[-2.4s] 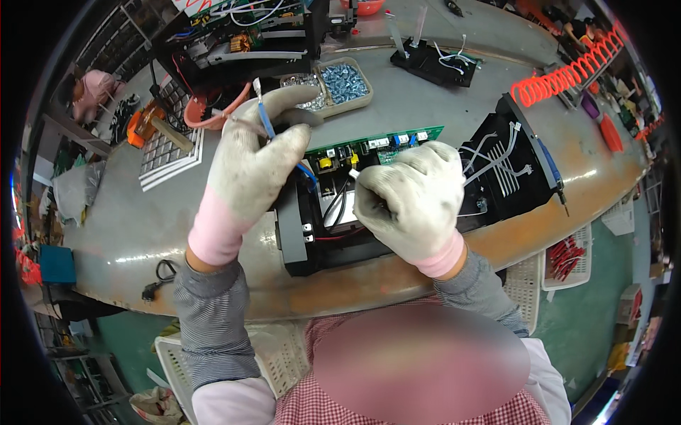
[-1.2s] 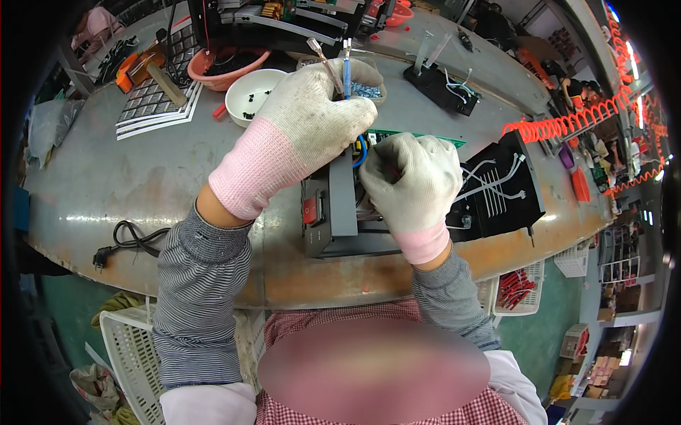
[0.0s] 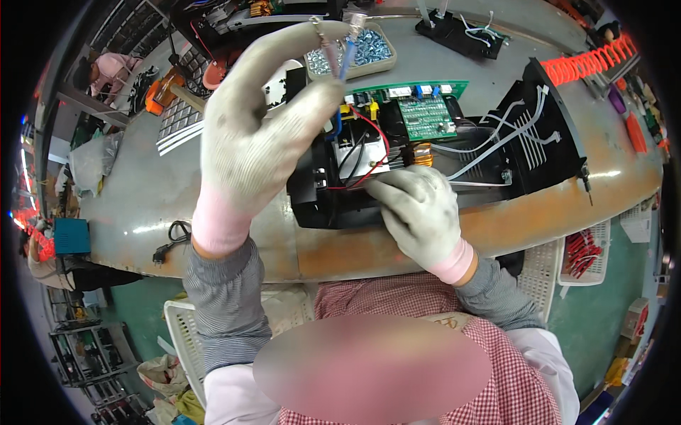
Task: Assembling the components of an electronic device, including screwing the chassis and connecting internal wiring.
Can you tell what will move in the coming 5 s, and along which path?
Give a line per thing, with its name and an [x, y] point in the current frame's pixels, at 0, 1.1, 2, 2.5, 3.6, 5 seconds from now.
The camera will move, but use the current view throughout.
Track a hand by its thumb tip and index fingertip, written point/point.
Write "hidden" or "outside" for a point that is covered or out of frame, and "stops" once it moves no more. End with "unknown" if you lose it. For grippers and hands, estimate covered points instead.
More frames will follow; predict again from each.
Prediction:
black device chassis with circuit board: [436, 159] [436, 159] [436, 159] [436, 159] [436, 159] [422, 155]
blue wire with spade terminal: [344, 72] [327, 90] stops
brown wire with spade terminal: [332, 64] [319, 83] stops
red wire: [383, 149] [349, 138] [357, 153] [372, 136] [352, 128] [343, 132]
black wire: [354, 157] [404, 163] [381, 178] [393, 211] hidden hidden
left hand: [317, 86]/[320, 35] [369, 183]/[378, 162] [368, 211]/[384, 200] [364, 219]/[353, 191] [295, 216]/[253, 190] [284, 212]/[278, 191]
right hand: [391, 202]/[377, 186] [409, 221]/[414, 196] [388, 157]/[378, 151] [400, 182]/[402, 180] [366, 178]/[368, 173] [340, 186]/[348, 183]

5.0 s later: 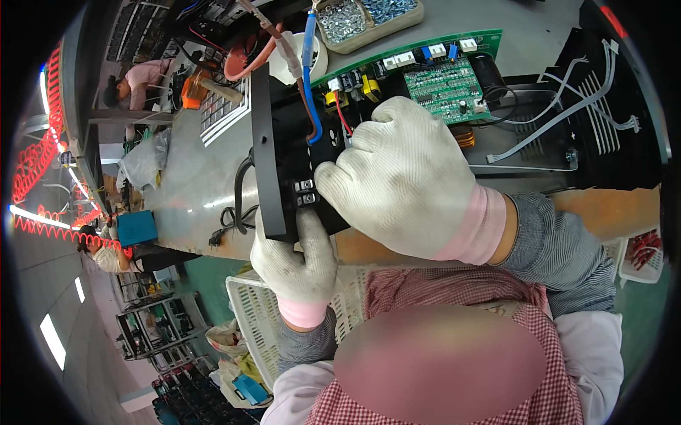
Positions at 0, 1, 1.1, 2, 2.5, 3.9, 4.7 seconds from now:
black device chassis with circuit board: [452, 138] [461, 119] [461, 119] [438, 121] [439, 123] [454, 136] [461, 129]
red wire: [345, 122] [381, 130] stops
black wire: hidden [340, 237] [335, 240] [339, 172] [339, 173] [377, 160] [377, 160]
left hand: [300, 211]/[290, 191] [338, 245]/[332, 238] [318, 249]/[320, 244] [314, 218]/[285, 193] [311, 215]/[284, 188] [319, 209]/[291, 188] [322, 207]/[293, 185]
right hand: [349, 186]/[357, 183] [378, 230]/[378, 224] [377, 220]/[369, 217] [375, 191]/[375, 184] [375, 191]/[369, 180] [399, 214]/[381, 200] [403, 224]/[390, 196]

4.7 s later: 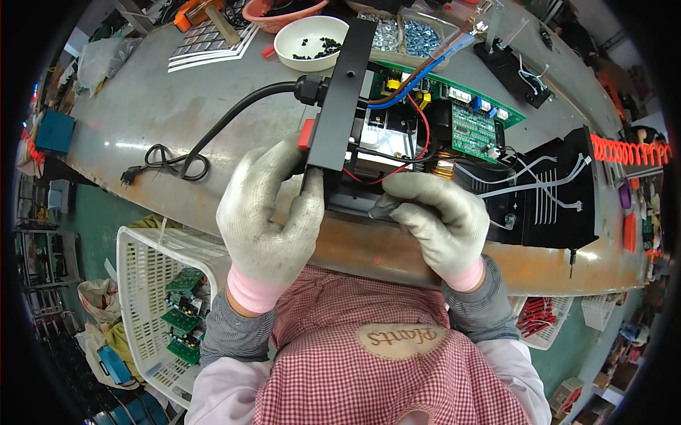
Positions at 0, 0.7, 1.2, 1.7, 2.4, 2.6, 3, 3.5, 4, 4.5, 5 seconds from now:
black device chassis with circuit board: [447, 165] [454, 156] [455, 155] [456, 158] [455, 159] [455, 160] [448, 162] [464, 161] [444, 155] [522, 189] [522, 189]
blue wire with spade terminal: [420, 74] [420, 74] [420, 74] [420, 74] [420, 74] [420, 74] [420, 74] [420, 74] [420, 74] [420, 74] [371, 46]
red wire: [428, 136] [428, 136] [428, 136] [428, 136] [441, 132] [447, 131] [447, 135] [408, 126] stops
black wire: [388, 156] [376, 162] [371, 165] [370, 166] [392, 156] [398, 153] [398, 153] [388, 149] [411, 142] hidden hidden
left hand: [308, 177]/[301, 139] [313, 179]/[305, 138] [316, 180]/[307, 137] [312, 179]/[303, 138] [318, 176]/[305, 142] [324, 180]/[308, 145] [315, 181]/[301, 148] [300, 163]/[291, 130] [287, 172]/[294, 148] [284, 181]/[276, 139] [363, 148]/[391, 143]
right hand: [390, 220]/[391, 190] [378, 178]/[381, 163] [380, 175]/[382, 161] [387, 173]/[386, 153] [370, 176]/[368, 155] [368, 179]/[368, 158] [360, 186]/[354, 162] [371, 179]/[375, 169] [355, 180]/[360, 178] [405, 141]/[428, 132] [376, 93]/[387, 89]

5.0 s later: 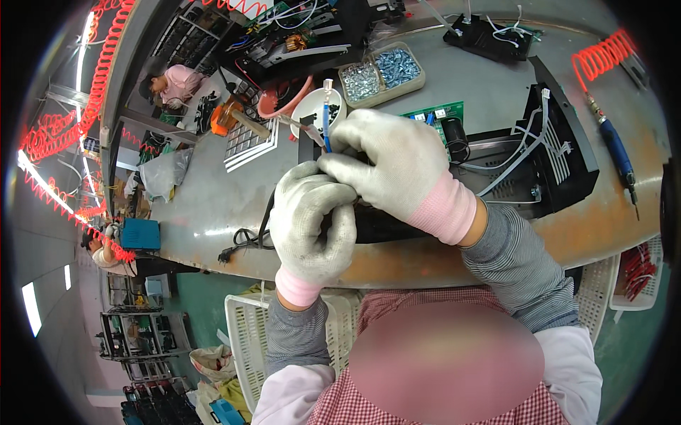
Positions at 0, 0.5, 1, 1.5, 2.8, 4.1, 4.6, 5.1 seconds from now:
black device chassis with circuit board: [458, 165] [458, 165] [458, 165] [434, 157] [433, 166] [430, 171] [421, 179] [421, 179]
blue wire with spade terminal: [326, 125] [351, 156] [349, 178] [352, 169] [355, 172] [355, 174] [368, 178] [368, 178]
brown wire with spade terminal: [313, 133] [313, 133] [313, 133] [313, 133] [313, 133] [313, 133] [364, 130] [332, 207]
left hand: [344, 197]/[351, 190] [344, 190]/[340, 167] [346, 249]/[323, 234] [312, 232]/[285, 202] [307, 235]/[289, 212] [310, 237]/[295, 217] [314, 237]/[280, 212] [340, 229]/[335, 206]
right hand: [334, 160]/[345, 151] [360, 153]/[362, 145] [363, 231]/[362, 227] [371, 204]/[369, 201] [359, 215]/[354, 211] [345, 226]/[339, 216] [381, 151]/[381, 129] [349, 201]/[334, 184]

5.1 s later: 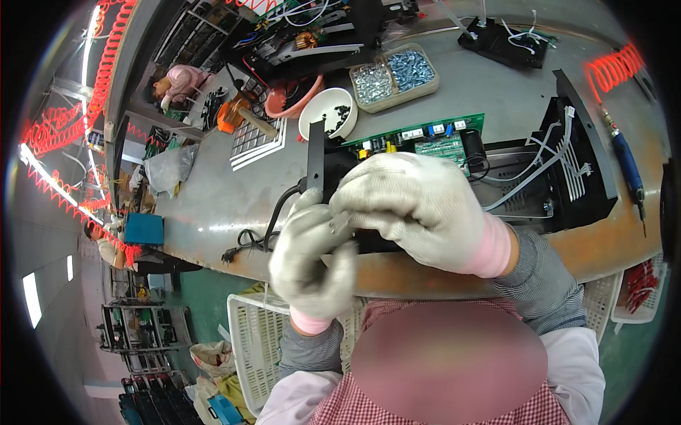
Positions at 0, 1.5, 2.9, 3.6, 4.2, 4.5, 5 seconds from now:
black device chassis with circuit board: [473, 186] [425, 172] [453, 190] [429, 207] [422, 213] [396, 212] [368, 194]
brown wire with spade terminal: [338, 221] [369, 217] [314, 148] stops
white ribbon cable: [555, 154] [555, 154] [555, 154] [555, 154] [403, 293] [358, 288] [340, 275]
left hand: [346, 244]/[342, 222] [336, 246]/[313, 221] [351, 222]/[328, 205] [439, 292]/[461, 267] [360, 300]/[363, 278] [277, 242]/[286, 243] [380, 210]/[378, 196]
right hand: [356, 220]/[341, 202] [391, 222]/[377, 214] [639, 154]/[628, 119] [543, 222]/[533, 220] [561, 236]/[535, 240] [543, 252]/[521, 255] [405, 186]/[380, 163]

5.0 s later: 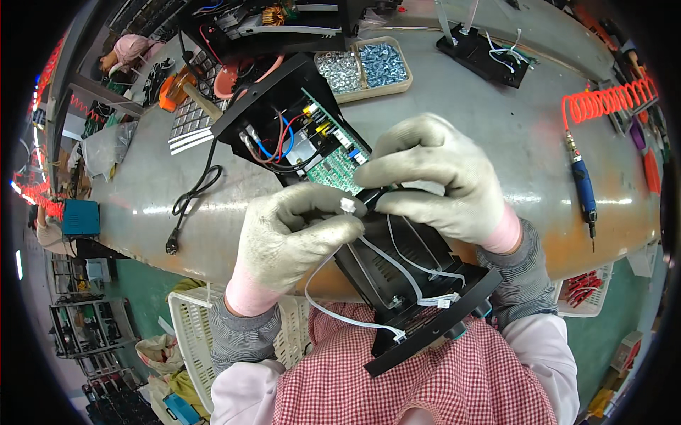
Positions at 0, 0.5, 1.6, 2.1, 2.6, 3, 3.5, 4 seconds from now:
black device chassis with circuit board: [356, 218] [362, 207] [373, 210] [373, 222] [366, 239] [341, 217] stops
white ribbon cable: [309, 292] [341, 302] [356, 302] [353, 299] [355, 284] [322, 205] stops
thin white cable: [415, 266] [415, 266] [415, 266] [415, 266] [415, 266] [415, 266] [446, 281] [467, 242]
left hand: [356, 226]/[353, 209] [361, 220]/[357, 204] [362, 197]/[359, 191] [355, 179]/[361, 156] [340, 186]/[342, 160] [353, 263]/[353, 224] [346, 272]/[353, 244] [321, 273]/[319, 253]
right hand: [388, 204]/[367, 178] [384, 212]/[373, 192] [402, 207]/[391, 171] [407, 209]/[396, 177] [435, 202]/[416, 169] [466, 265]/[445, 258] [452, 279]/[436, 283] [471, 227]/[465, 217]

